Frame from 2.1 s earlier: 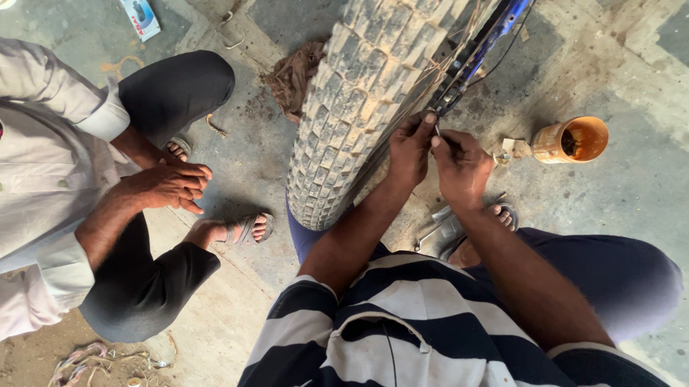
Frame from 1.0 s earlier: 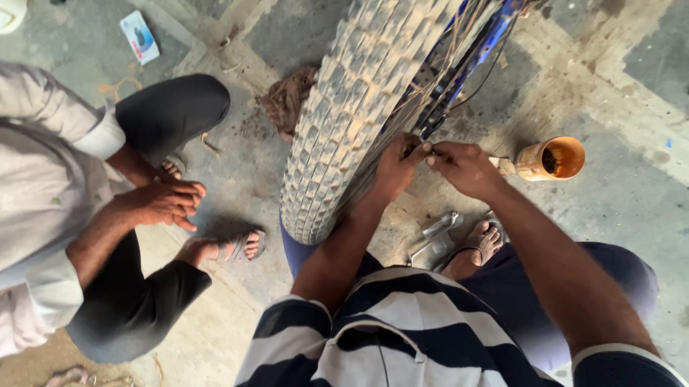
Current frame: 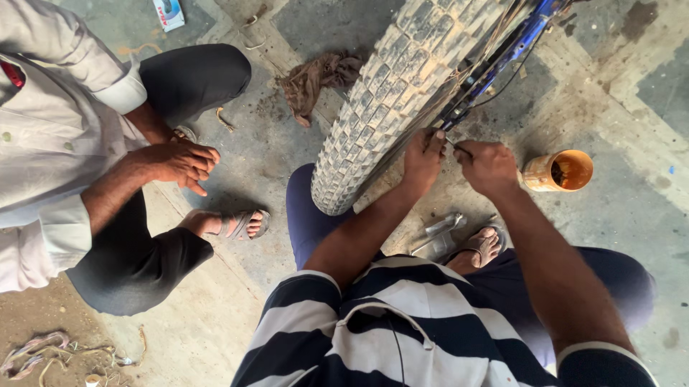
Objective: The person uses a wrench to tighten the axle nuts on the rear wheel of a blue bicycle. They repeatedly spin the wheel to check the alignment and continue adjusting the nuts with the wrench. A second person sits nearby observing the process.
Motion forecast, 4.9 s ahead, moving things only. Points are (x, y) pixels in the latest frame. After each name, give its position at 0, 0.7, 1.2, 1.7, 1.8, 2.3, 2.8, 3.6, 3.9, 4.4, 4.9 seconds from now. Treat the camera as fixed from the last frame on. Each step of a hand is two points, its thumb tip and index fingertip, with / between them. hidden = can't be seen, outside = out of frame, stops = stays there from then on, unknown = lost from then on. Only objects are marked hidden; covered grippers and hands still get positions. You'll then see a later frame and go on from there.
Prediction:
small metal hex wrench: (453, 145) (448, 147) (447, 144) (442, 140) (442, 140) (439, 142) (439, 145) (441, 150) (437, 155) (438, 146) (435, 146)
left hand: (440, 132)/(441, 135) (438, 134)/(441, 138) (440, 134)/(448, 140) (441, 147)/(444, 148) (440, 149)/(445, 149) (444, 154)/(443, 157) (445, 153)/(441, 154) (430, 135)/(430, 140) (422, 141)/(425, 140) (417, 143)/(418, 135) (414, 144)/(416, 138)
right hand: (456, 154)/(454, 151) (445, 155)/(452, 147) (446, 150)/(450, 150) (442, 164)/(454, 172) (443, 166)/(455, 172) (445, 172)/(444, 166) (448, 170)/(446, 165) (441, 153)/(444, 157) (440, 164)/(443, 166) (442, 154)/(443, 151) (441, 155)/(443, 150)

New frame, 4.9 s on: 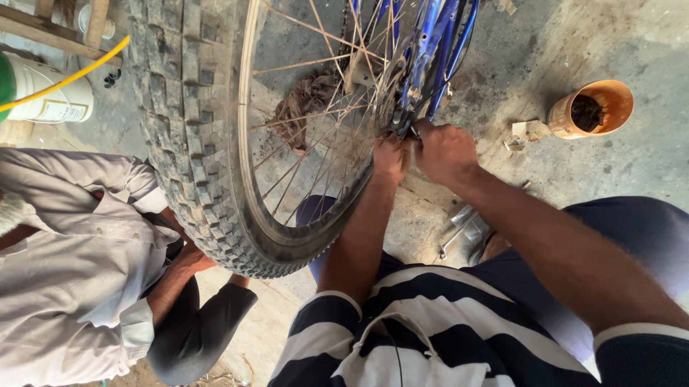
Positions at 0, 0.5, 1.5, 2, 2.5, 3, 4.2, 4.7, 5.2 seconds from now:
small metal hex wrench: (415, 131) (413, 131) (425, 136) (416, 137) (422, 134) (430, 130) (415, 127) (431, 116) (416, 128)
left hand: (403, 130)/(403, 124) (398, 131)/(397, 125) (402, 129)/(395, 119) (401, 135)/(400, 131) (401, 132)/(394, 124) (399, 133)/(395, 125) (404, 132)/(408, 128) (415, 114)/(411, 113) (391, 142)/(400, 137)
right hand: (423, 139)/(426, 131) (421, 136)/(427, 134) (434, 138)/(429, 134) (422, 145)/(427, 146) (427, 139)/(435, 136) (437, 130)/(432, 128) (415, 115)/(415, 120) (444, 113)/(448, 112) (418, 122)/(417, 124)

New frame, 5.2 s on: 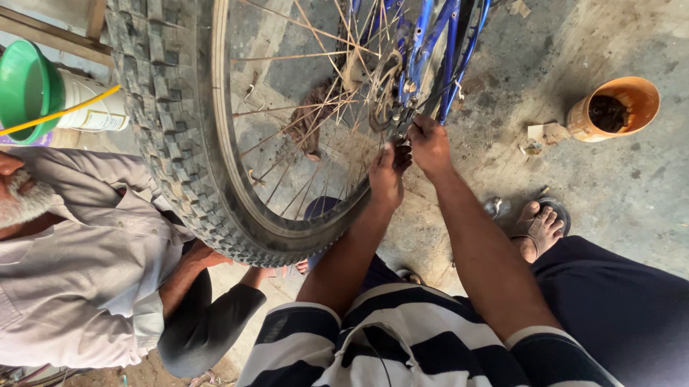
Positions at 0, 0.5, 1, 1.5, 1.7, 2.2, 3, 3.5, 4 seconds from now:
bicycle wheel with knobby tire: (258, 118) (258, 118) (258, 118) (258, 118) (258, 118) (258, 152) (216, 203) (165, 217) (230, 177)
left hand: (387, 146)/(396, 142) (394, 143)/(398, 140) (404, 144)/(411, 139) (408, 142)/(420, 138) (418, 137)/(422, 142) (408, 172)/(398, 151) (333, 237)/(304, 222) (323, 231)/(289, 213) (395, 249)/(397, 242)
right hand: (412, 127)/(412, 129) (409, 128)/(407, 125) (413, 126)/(411, 118) (416, 124)/(415, 127) (416, 123)/(414, 121) (415, 118)/(414, 111) (440, 118)/(435, 115) (453, 134)/(452, 125) (464, 104)/(457, 98)

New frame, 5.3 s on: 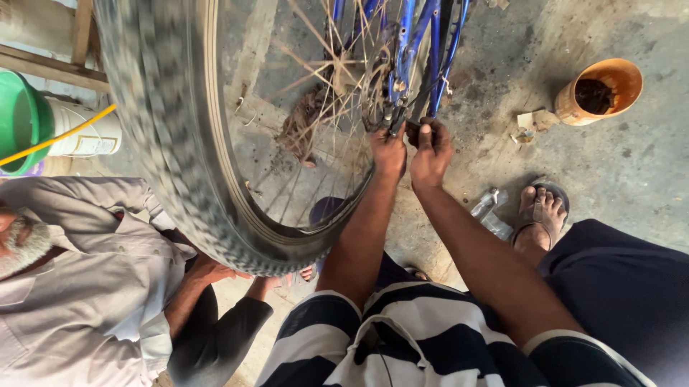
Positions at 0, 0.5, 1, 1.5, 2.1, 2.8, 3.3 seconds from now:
left hand: (404, 125)/(405, 126) (403, 124)/(401, 127) (394, 123)/(390, 118) (399, 126)/(401, 119) (399, 133)/(406, 123) (405, 139)/(409, 135) (400, 133)/(403, 132)
right hand: (426, 128)/(425, 121) (429, 122)/(425, 120) (423, 124)/(417, 124) (406, 128)/(406, 119) (415, 128)/(409, 127) (431, 114)/(419, 121) (413, 119)/(404, 122)

